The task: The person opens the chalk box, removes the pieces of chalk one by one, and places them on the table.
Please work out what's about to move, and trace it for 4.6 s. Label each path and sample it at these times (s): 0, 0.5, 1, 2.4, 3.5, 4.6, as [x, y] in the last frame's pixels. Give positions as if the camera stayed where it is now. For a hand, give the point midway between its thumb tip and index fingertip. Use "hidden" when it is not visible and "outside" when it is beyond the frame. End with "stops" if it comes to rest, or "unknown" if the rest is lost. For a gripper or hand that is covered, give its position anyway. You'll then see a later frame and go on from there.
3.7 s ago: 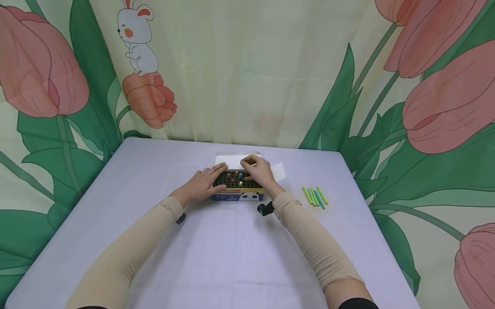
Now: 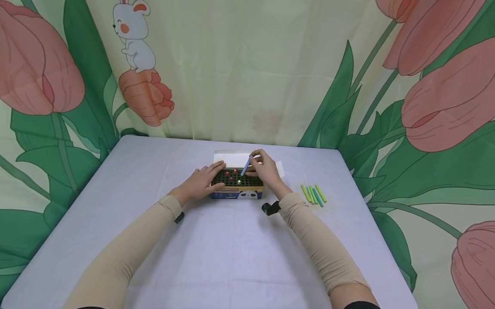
blue chalk stick: [246, 167] [265, 158] [286, 159] [302, 185] [304, 192] [305, 193]
right hand: [252, 156] [270, 148] [291, 148] [302, 179] [304, 187] [306, 177]

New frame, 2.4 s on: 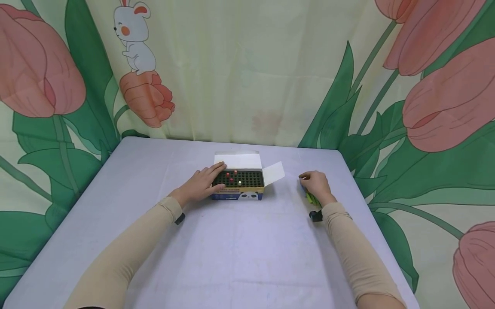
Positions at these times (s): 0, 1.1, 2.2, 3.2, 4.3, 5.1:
right hand: [303, 179] [305, 188] [307, 178] [281, 150] [243, 180] [241, 184]

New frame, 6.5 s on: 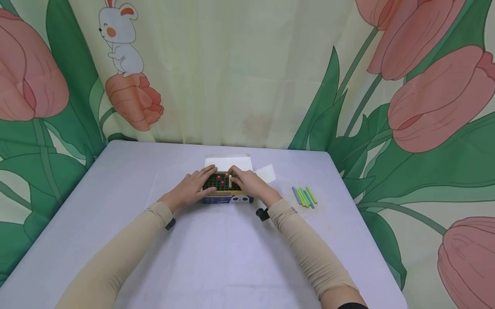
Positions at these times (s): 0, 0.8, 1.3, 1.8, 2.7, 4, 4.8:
white chalk stick: [230, 181] [233, 178] [237, 172] [244, 170] [278, 162] [293, 190] [295, 196]
right hand: [230, 178] [236, 169] [242, 165] [247, 161] [280, 150] [294, 181] [293, 189]

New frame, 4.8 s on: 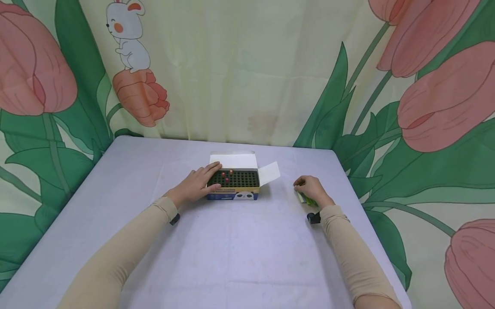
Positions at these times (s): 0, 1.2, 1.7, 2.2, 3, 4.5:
right hand: [297, 187] [297, 184] [302, 164] [295, 125] [233, 167] [232, 170]

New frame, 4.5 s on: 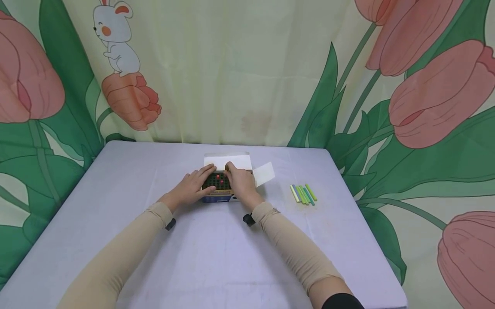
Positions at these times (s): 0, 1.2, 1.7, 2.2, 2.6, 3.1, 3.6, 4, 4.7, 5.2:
orange chalk stick: [227, 170] [232, 167] [252, 154] [293, 153] [305, 156] [303, 173] [299, 187] [294, 189] [292, 193] [293, 195]
right hand: [226, 171] [238, 160] [257, 141] [297, 139] [310, 144] [307, 160] [301, 175] [295, 179] [290, 185] [290, 186]

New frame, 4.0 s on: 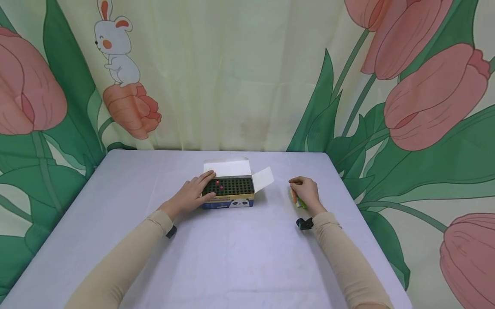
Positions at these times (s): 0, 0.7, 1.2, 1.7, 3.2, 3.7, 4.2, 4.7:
right hand: [294, 183] [289, 189] [289, 190] [289, 189] [240, 155] [220, 176] [218, 182] [219, 181]

